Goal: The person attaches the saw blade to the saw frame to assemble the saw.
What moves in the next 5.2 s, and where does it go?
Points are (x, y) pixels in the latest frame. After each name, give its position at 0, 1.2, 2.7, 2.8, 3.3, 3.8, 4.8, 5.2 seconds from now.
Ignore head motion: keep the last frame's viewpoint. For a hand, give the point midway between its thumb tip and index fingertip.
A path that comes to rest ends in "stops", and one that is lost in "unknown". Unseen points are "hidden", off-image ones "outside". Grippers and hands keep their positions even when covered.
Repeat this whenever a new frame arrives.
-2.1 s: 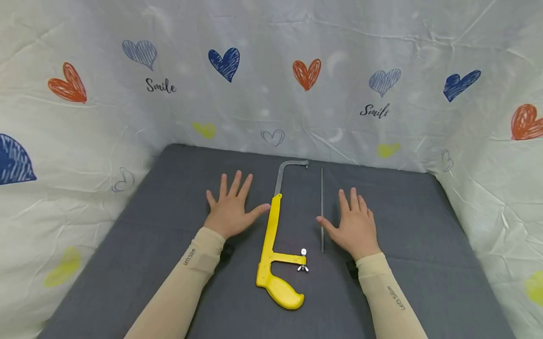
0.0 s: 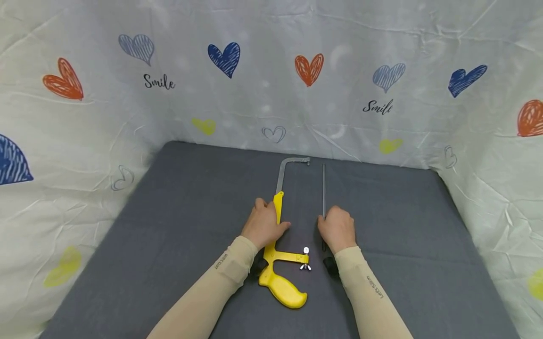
thin metal saw blade: (324, 206) (322, 208) (321, 208) (321, 207) (320, 209) (316, 209) (309, 205) (308, 205)
right hand: (307, 219) (307, 219) (304, 215) (303, 214) (302, 214) (299, 214) (291, 212) (291, 212)

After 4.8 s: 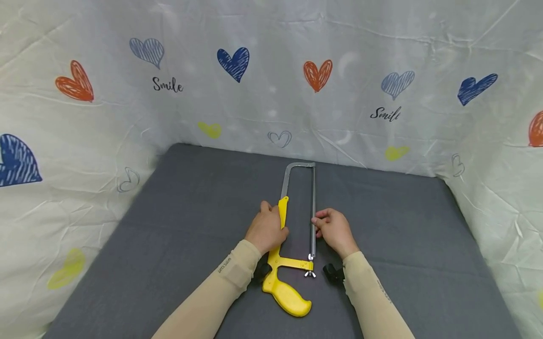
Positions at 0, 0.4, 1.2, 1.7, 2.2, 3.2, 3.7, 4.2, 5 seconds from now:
right hand: (296, 217) (296, 216) (296, 216) (296, 216) (296, 218) (299, 227) (294, 268) stops

